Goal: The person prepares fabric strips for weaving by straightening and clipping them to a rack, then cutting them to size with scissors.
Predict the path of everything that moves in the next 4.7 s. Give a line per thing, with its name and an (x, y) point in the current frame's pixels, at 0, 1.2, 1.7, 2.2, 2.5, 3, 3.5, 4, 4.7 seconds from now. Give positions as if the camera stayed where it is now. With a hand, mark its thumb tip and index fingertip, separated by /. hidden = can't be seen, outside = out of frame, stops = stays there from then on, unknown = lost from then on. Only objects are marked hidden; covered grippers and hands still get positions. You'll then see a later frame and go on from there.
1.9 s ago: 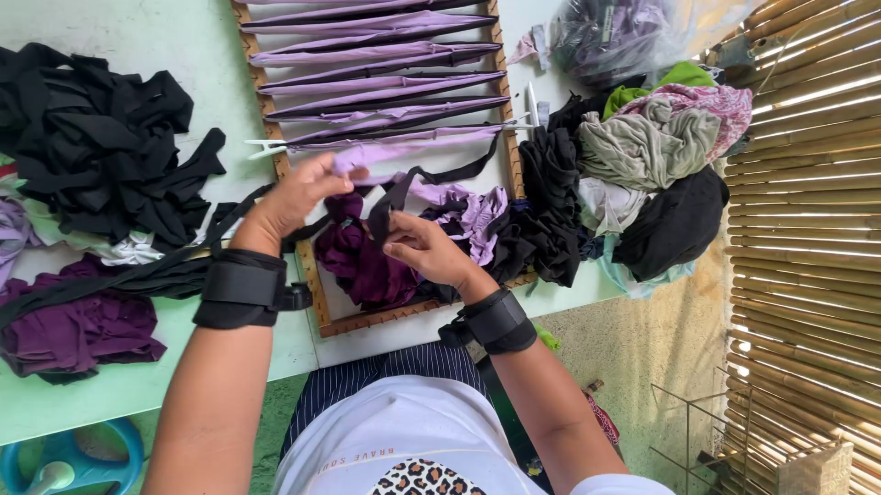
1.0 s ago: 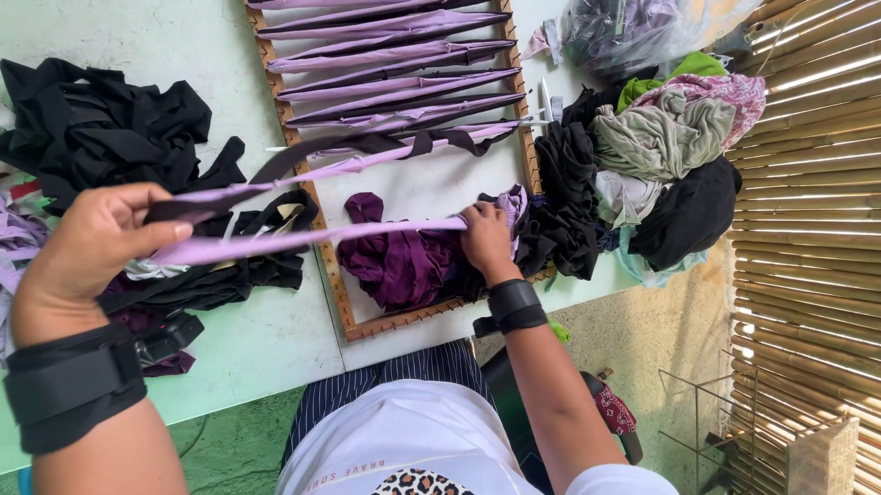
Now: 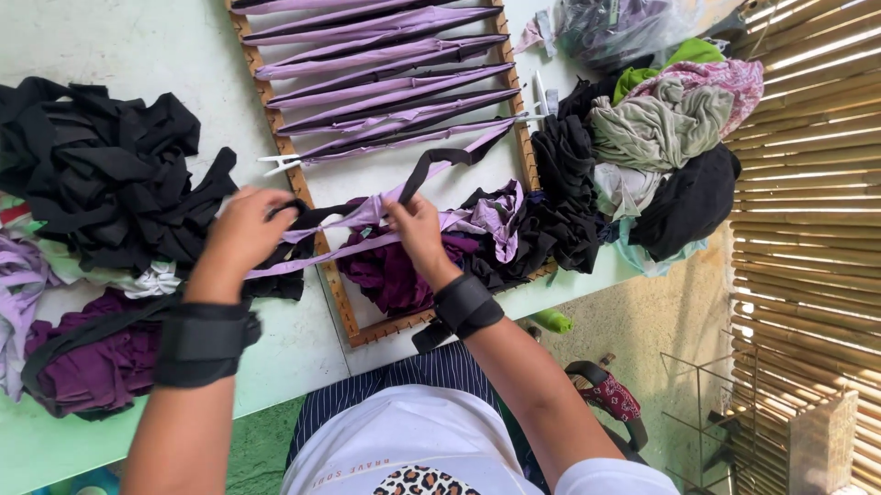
lavender fabric strip: (361, 216) (345, 161) (351, 171) (351, 168) (347, 167) (347, 171) (344, 165) (361, 158) (365, 160)
black fabric strip: (399, 195) (337, 199) (327, 198) (305, 214) (302, 216) (303, 218) (300, 215) (293, 192) (301, 208)
left hand: (291, 213)/(288, 200) (285, 182)/(282, 179) (306, 213)/(290, 199) (296, 191)/(285, 186) (296, 197)/(284, 177) (291, 197)/(284, 185) (279, 187)/(279, 194) (280, 189)/(282, 194) (295, 207)/(286, 216)
right hand: (388, 201)/(388, 202) (263, 243)/(273, 245) (279, 254)/(277, 248) (278, 251)/(270, 240) (279, 252)/(268, 237) (283, 257)/(260, 248) (273, 256)/(280, 250) (306, 186)/(289, 171) (309, 193)/(304, 182)

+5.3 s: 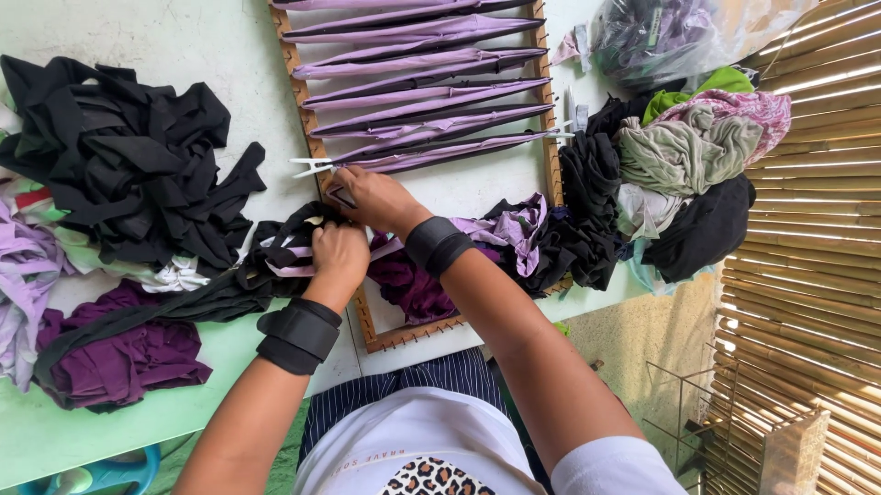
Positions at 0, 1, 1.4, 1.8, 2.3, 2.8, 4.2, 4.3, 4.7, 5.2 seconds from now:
lavender fabric strip: (399, 164) (364, 204) (371, 189) (369, 197) (365, 200) (367, 195) (385, 224) (406, 216) (450, 220) (496, 217)
black fabric strip: (335, 206) (357, 222) (367, 207) (368, 214) (366, 214) (366, 210) (351, 275) (363, 279) (442, 275) (536, 243)
white clothespin: (311, 165) (311, 165) (311, 165) (327, 148) (319, 174) (334, 172) (340, 168) stops
left hand: (357, 237)/(354, 245) (333, 182)/(329, 176) (346, 173)/(341, 169) (314, 166)/(307, 129) (305, 185)/(306, 168) (318, 183)/(320, 165) (326, 306)/(323, 319) (302, 308)/(295, 326) (346, 280)/(332, 241) (516, 268)/(506, 267)
right hand: (334, 204)/(338, 182) (384, 176)/(385, 172) (388, 155)/(386, 148) (391, 161)/(391, 154) (389, 162)/(388, 155) (390, 160)/(390, 152) (404, 261)/(400, 247) (432, 255)/(428, 245) (507, 255)/(497, 234) (569, 224)/(567, 196)

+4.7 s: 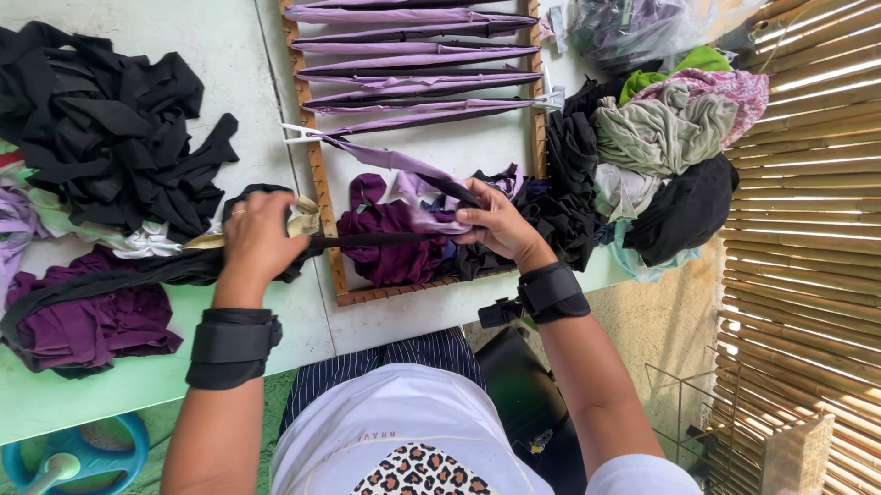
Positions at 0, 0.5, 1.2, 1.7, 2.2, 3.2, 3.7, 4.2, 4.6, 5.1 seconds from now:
lavender fabric strip: (413, 186) (462, 185) (469, 179) (483, 152) (548, 170) (545, 192) (548, 165) (550, 164) (541, 161) (536, 132)
black fabric strip: (399, 237) (495, 206) (520, 189) (459, 153) (439, 157) (498, 145) (565, 152) (515, 145) (540, 135) (540, 121)
left hand: (305, 241)/(292, 201) (475, 231)/(466, 231) (539, 246)/(524, 221) (491, 215)/(489, 204) (510, 176)/(517, 149) (530, 192)/(525, 193) (530, 143)/(522, 150) (526, 157)/(527, 153) (523, 143)/(520, 142) (527, 130)/(523, 128)
right hand: (460, 212)/(452, 193) (528, 186)/(527, 158) (576, 181)/(577, 172) (509, 168)/(510, 161) (614, 183)/(615, 202) (574, 153)/(568, 141) (613, 161)/(608, 151) (526, 132)/(508, 137) (554, 137)/(551, 137) (549, 140)/(547, 136)

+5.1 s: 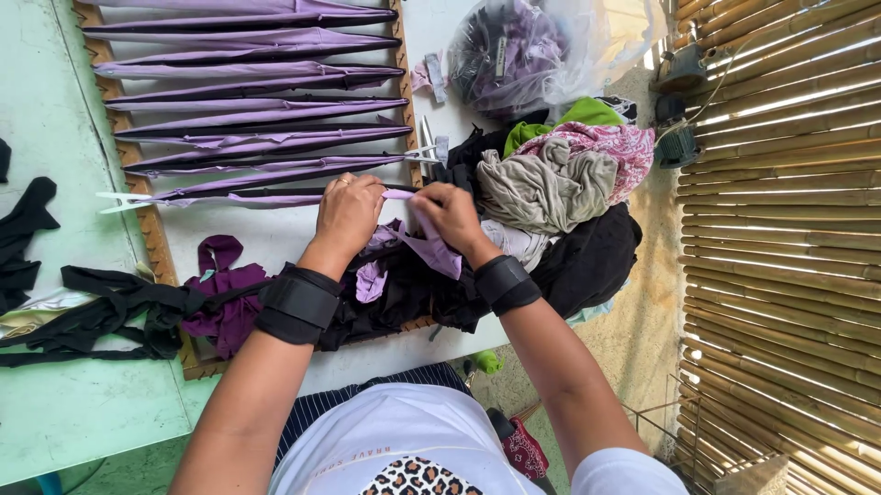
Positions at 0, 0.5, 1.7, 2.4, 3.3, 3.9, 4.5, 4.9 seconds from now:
lavender fabric strip: (399, 197) (413, 185) (428, 190) (416, 254) (423, 259) (426, 253) (427, 250) (438, 257)
black fabric strip: (399, 187) (410, 177) (432, 186) (414, 214) (412, 213) (417, 205) (416, 213) (414, 203)
white clothespin: (421, 154) (421, 154) (421, 154) (421, 154) (421, 154) (421, 163) (425, 187) (422, 179)
bundle of black fabric: (457, 176) (457, 176) (457, 176) (457, 176) (457, 176) (457, 176) (457, 176) (466, 198)
left hand: (384, 198)/(383, 194) (389, 196)/(383, 189) (418, 187)/(418, 189) (419, 193)/(419, 186) (400, 197)/(399, 200) (399, 194)/(397, 197) (401, 183)/(403, 170) (429, 238)/(435, 224)
right hand: (412, 206)/(413, 199) (434, 182)/(440, 188) (433, 186)/(442, 192) (417, 218)/(418, 213) (417, 220)/(413, 214) (441, 162)/(438, 159) (442, 186)/(436, 172) (458, 243)/(447, 208)

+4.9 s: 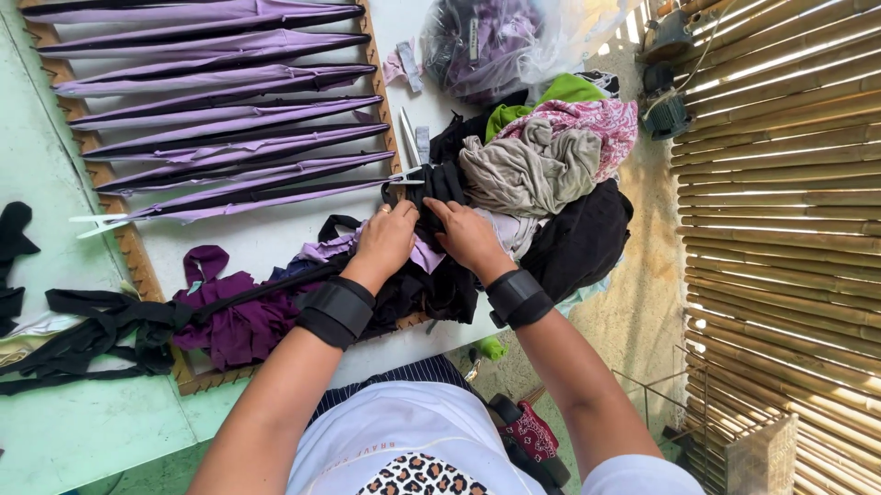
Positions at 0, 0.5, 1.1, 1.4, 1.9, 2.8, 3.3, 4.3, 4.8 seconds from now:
lavender fabric strip: (420, 252) (414, 244) (394, 243) (371, 242) (356, 264) (288, 230) (200, 261) (149, 319) (233, 274)
black fabric strip: (391, 199) (384, 189) (387, 209) (358, 243) (349, 287) (254, 279) (177, 244) (164, 288) (217, 284)
bundle of black fabric: (440, 190) (468, 215) stops
left hand: (410, 233)/(414, 219) (403, 213)/(403, 206) (378, 250)/(379, 215) (329, 274)/(325, 261) (339, 339)/(339, 325) (246, 311)/(249, 295) (211, 303)/(226, 288) (27, 373)/(41, 372) (107, 275)/(115, 259)
right hand: (439, 236)/(425, 202) (484, 238)/(477, 221) (412, 238)/(414, 225) (405, 227)/(414, 214) (353, 246)/(376, 213) (246, 271)/(254, 235) (123, 291)/(164, 200) (264, 226)/(268, 242) (263, 247)/(258, 249)

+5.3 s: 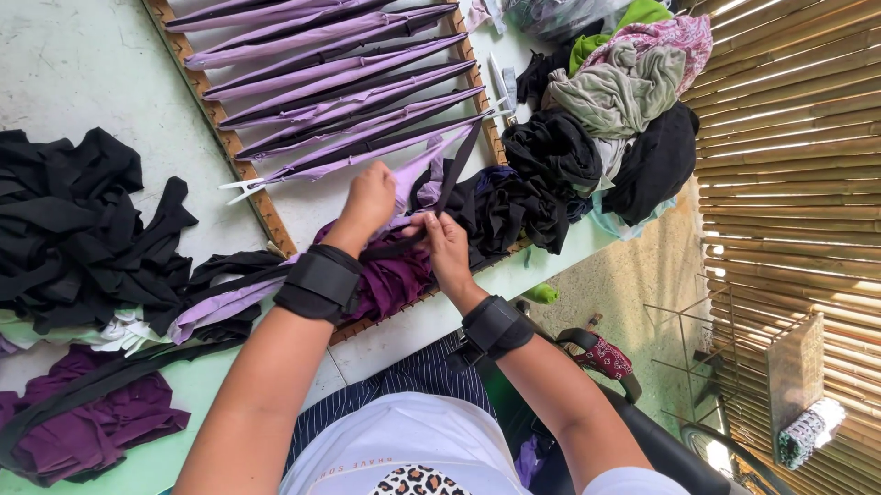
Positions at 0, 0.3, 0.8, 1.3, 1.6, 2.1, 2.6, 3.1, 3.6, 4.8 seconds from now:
lavender fabric strip: (410, 179) (376, 174) (331, 180) (320, 186) (316, 193) (339, 173) (348, 175) stops
black fabric strip: (438, 209) (422, 212) (319, 214) (291, 216) (291, 216) (270, 220) stops
left hand: (396, 176)/(390, 178) (358, 198)/(351, 190) (275, 205)/(273, 203) (256, 214)/(253, 222) (262, 230)/(256, 226) (259, 220)/(266, 230) (259, 223)/(274, 233) (279, 235)/(271, 230) (277, 228)/(272, 230) (269, 226)/(275, 236)
right hand: (428, 215)/(417, 227) (408, 217)/(410, 213) (286, 238)/(280, 230) (241, 258)/(251, 261) (253, 269)/(262, 257) (278, 228)/(270, 207) (277, 224)/(270, 209) (275, 219)/(271, 213) (278, 226)/(277, 221) (281, 220)/(272, 213)

